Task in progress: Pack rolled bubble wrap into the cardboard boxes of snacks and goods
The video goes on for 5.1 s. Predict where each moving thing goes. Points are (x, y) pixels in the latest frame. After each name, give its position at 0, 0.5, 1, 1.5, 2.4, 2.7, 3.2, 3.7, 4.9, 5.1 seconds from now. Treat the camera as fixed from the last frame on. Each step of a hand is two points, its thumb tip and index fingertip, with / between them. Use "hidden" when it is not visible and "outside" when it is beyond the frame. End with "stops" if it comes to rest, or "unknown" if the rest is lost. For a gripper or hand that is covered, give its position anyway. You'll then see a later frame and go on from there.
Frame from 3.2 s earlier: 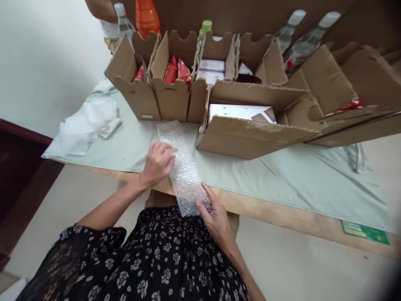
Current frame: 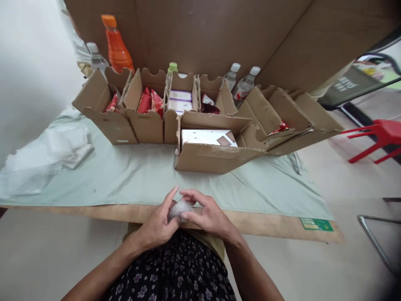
bubble wrap sheet: (180, 209) (271, 125) (238, 137) (240, 141) (243, 143) (242, 146) (242, 146) (242, 146) (242, 146) hidden
cardboard box with white carton: (214, 147) (214, 147) (214, 147) (214, 147) (214, 147) (211, 148) (177, 147) (254, 192) (257, 135) (251, 125)
left hand: (178, 216)/(178, 187) (178, 184)/(181, 172) (178, 184)/(183, 180) (173, 174)/(168, 154) (185, 161)/(182, 148) (187, 165)/(181, 149) (161, 179)/(150, 161) (201, 192)/(205, 172) (230, 171)/(229, 159) (229, 170)/(229, 158)
right hand: (181, 215)/(178, 194) (291, 125)/(295, 121) (241, 135)/(242, 140) (275, 124)/(267, 127) (245, 131)/(240, 133) (250, 167)/(252, 152) (217, 181)/(225, 161) (260, 229)/(271, 225) (231, 180)/(240, 164) (229, 161)/(234, 147)

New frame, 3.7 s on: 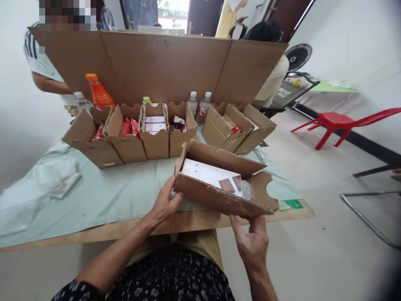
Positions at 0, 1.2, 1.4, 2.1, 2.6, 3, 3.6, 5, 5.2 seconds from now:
cardboard box with white carton: (221, 184) (217, 140) (212, 134) (202, 125) stops
cardboard box with dark red and white snack bags: (180, 127) (180, 127) (180, 127) (179, 125) (180, 134) (228, 188) (197, 163) (186, 155) (186, 155)
bubble wrap sheet: hidden hidden hidden hidden hidden hidden hidden (119, 191) (153, 199)
left hand: (180, 194)/(182, 176) (204, 173)/(203, 163) (203, 171)/(203, 163) (204, 176)/(207, 172) (204, 208)/(210, 203) (173, 203)/(169, 183) (174, 191)/(164, 172) (128, 204)/(131, 197) (166, 221)/(172, 208)
right hand: (232, 215)/(241, 210) (206, 180)/(211, 165) (203, 165)/(205, 153) (184, 138)/(181, 131) (188, 141)/(185, 141) (276, 199)/(275, 189) (212, 178)/(215, 176) (201, 192)/(199, 188) (192, 200)/(187, 195)

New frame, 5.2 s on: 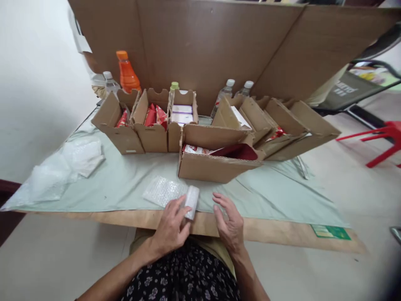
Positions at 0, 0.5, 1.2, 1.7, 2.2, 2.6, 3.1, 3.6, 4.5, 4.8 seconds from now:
bubble wrap sheet: (172, 196) (186, 201) (201, 206) (201, 203) (199, 203) (192, 210) (225, 216) (202, 218) (200, 215) (203, 220)
left hand: (184, 221)/(192, 210) (177, 214)/(183, 210) (159, 193)/(163, 184) (157, 194)/(156, 188) (155, 192)/(154, 193) (155, 196)/(153, 196) (146, 192)/(141, 192) (138, 222)/(145, 219) (138, 224)/(152, 208) (149, 228)/(166, 216)
right hand: (216, 206)/(211, 200) (205, 216)/(204, 211) (246, 223)/(243, 222) (247, 212)/(244, 203) (242, 205)/(239, 199) (203, 211)/(201, 207) (288, 232)/(290, 230) (252, 258)/(242, 240) (259, 253)/(266, 235) (248, 245)/(242, 234)

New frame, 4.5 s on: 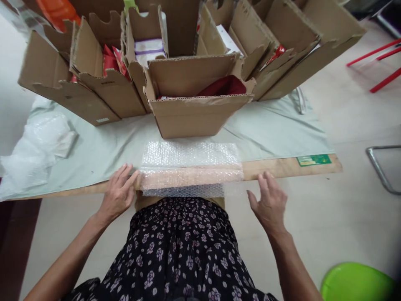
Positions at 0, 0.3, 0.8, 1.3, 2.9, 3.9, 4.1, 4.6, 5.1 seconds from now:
bubble wrap sheet: (191, 169) (195, 172) (194, 160) (197, 159) (138, 145) (146, 153) (149, 153) stops
left hand: (133, 187)/(140, 171) (145, 189)/(158, 175) (149, 163)/(150, 167) (152, 152)/(150, 152) (134, 164)/(131, 149) (139, 175)/(143, 170) (141, 170)/(143, 164) (140, 172)/(143, 167) (134, 169)/(134, 162)
right hand: (248, 189)/(255, 173) (238, 185)/(232, 177) (239, 164)/(239, 166) (237, 160)/(243, 156) (153, 157)/(151, 147) (154, 168)/(148, 169) (158, 166)/(152, 162) (157, 169)/(152, 164) (154, 159)/(150, 155)

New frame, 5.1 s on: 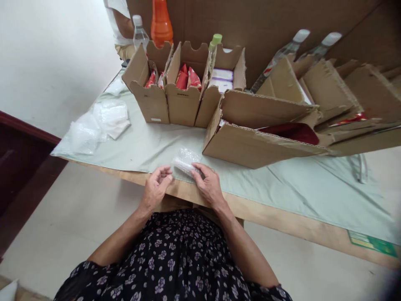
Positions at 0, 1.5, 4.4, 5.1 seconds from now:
cardboard box with dark red and white snack bags: (262, 133) (263, 133) (251, 137) (240, 146)
bubble wrap sheet: (186, 165) (369, 109) (290, 145) (290, 145)
left hand: (172, 174)/(170, 166) (230, 139)/(239, 136) (219, 158)/(209, 135) unknown
right hand: (191, 171)/(187, 166) (357, 126)/(363, 115) (273, 167)/(270, 164) (282, 152)/(289, 134)

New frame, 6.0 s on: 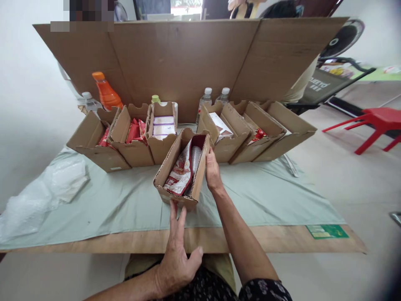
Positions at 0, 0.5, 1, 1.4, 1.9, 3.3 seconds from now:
cardboard box with dark red and white snack bags: (184, 170) (198, 162) (198, 154) (197, 143) (195, 131) (188, 126)
left hand: (194, 244)/(184, 207) (213, 243)/(205, 203) (211, 225)/(206, 192) (213, 202)/(207, 176) (209, 176)/(206, 159) (158, 175)/(158, 169)

